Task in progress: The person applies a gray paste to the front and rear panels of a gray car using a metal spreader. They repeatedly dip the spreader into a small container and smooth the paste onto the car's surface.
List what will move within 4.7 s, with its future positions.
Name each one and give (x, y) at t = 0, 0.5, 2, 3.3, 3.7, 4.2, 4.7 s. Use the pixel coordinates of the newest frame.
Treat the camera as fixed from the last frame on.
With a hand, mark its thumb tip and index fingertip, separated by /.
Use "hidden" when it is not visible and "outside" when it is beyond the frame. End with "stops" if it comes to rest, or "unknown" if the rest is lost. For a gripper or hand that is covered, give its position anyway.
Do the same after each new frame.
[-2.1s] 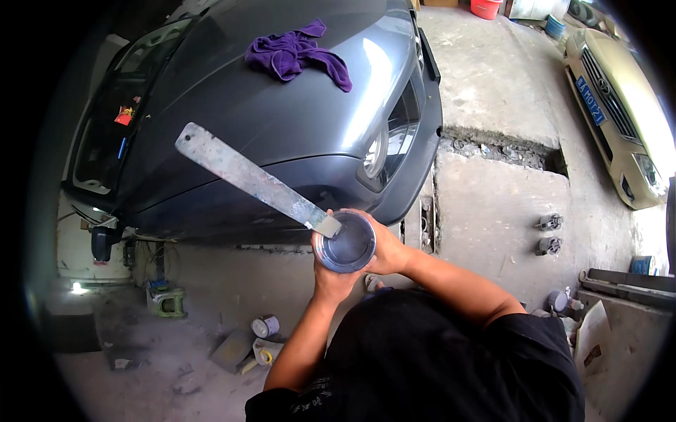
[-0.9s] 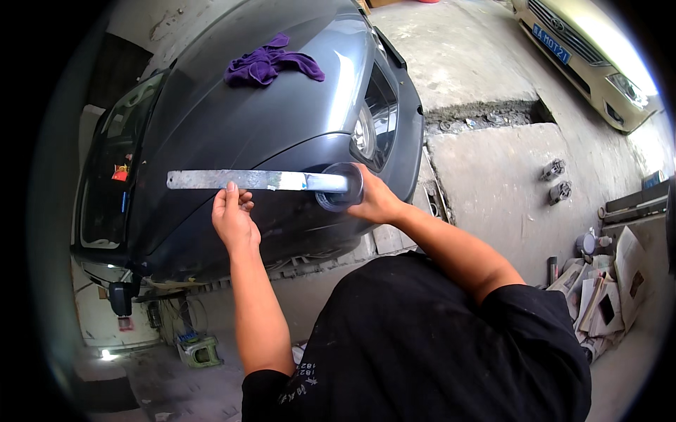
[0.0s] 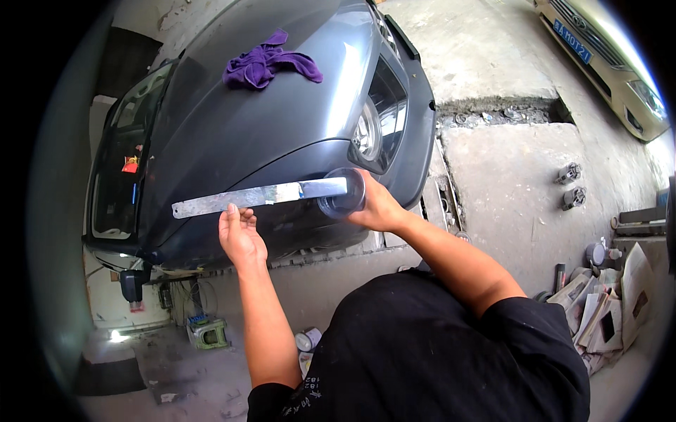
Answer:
small clear cup of gray paste: (341, 194) (339, 192) (348, 207) (262, 269) (279, 234) (283, 219) (287, 217)
long flat metal spreader: (259, 196) (261, 200) (251, 174) (233, 224) (289, 196) (327, 178) (339, 174)
left hand: (228, 206)/(235, 208) (230, 211)/(236, 213) (386, 224)/(325, 200) (276, 278)/(248, 256) (296, 244)/(261, 221) (300, 228)/(265, 210) (304, 224)/(269, 208)
right hand: (348, 213)/(345, 171) (348, 212)/(342, 169) (357, 231)/(340, 180) (239, 241)/(242, 239) (291, 197)/(296, 193) (350, 163)/(350, 162) (362, 160)/(362, 158)

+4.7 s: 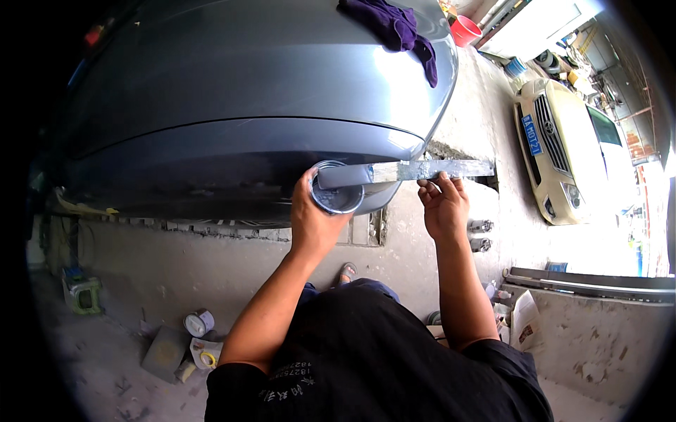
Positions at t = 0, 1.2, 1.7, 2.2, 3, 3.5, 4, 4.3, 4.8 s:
small clear cup of gray paste: (336, 188) (108, 276) (85, 265) (71, 274) (45, 265) (39, 257) hidden hidden hidden
long flat metal spreader: (408, 171) (81, 243) (65, 247) (52, 274) hidden hidden hidden hidden hidden
left hand: (351, 203)/(316, 168) (116, 278)/(100, 270) (89, 266)/(80, 257) (73, 274)/(67, 272) (46, 263)/(44, 265) unknown
right hand: (444, 174)/(442, 171) (88, 260)/(83, 251) (68, 257)/(65, 252) (54, 280)/(52, 279) unknown

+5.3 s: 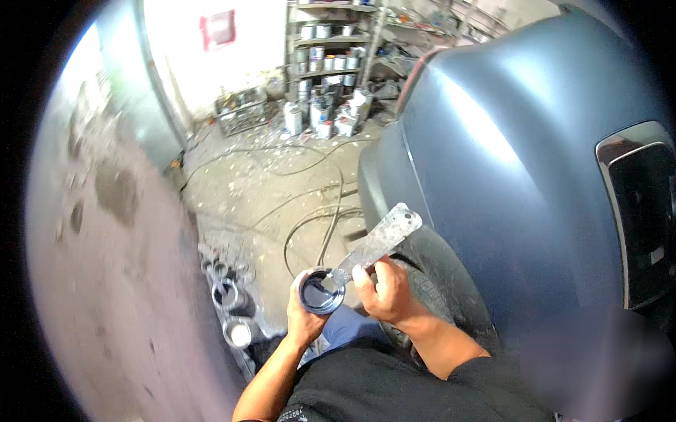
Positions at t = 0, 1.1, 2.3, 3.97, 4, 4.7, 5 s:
small clear cup of gray paste: (321, 291) (406, 110) (424, 106) stops
long flat metal spreader: (372, 246) (469, 118) (483, 137) (493, 121) (493, 122) (499, 128) (499, 125)
left hand: (337, 299)/(309, 272) (406, 124)/(407, 96) (424, 116)/(425, 93) (425, 118)/(415, 92) (425, 118)/(414, 92) (432, 116)/(418, 90) (432, 118)/(421, 89)
right hand: (357, 269)/(364, 267) (484, 122)/(483, 125) (504, 152)/(501, 152) (504, 127)/(511, 128) (505, 128)/(512, 128) (510, 136)/(516, 140) (511, 133)/(518, 136)

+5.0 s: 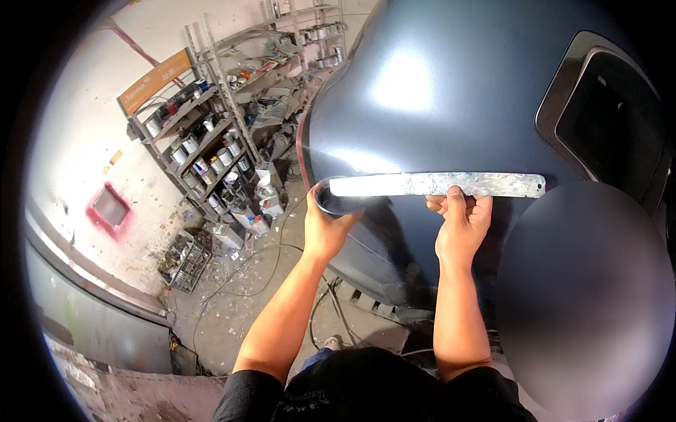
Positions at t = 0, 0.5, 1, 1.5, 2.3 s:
small clear cup of gray paste: (339, 198) (386, 281) (429, 344) (453, 374) (545, 399)
long flat metal spreader: (436, 184) (486, 290) (527, 395) (536, 410) outside
left hand: (361, 211)/(327, 184) (391, 305)/(390, 256) (422, 362)/(446, 321) (442, 392)/(468, 357) (534, 410)/(559, 389)
right hand: (454, 188)/(461, 180) (467, 295)/(484, 282) (509, 396)/(532, 388) (512, 410)/(519, 410) (576, 419)/outside

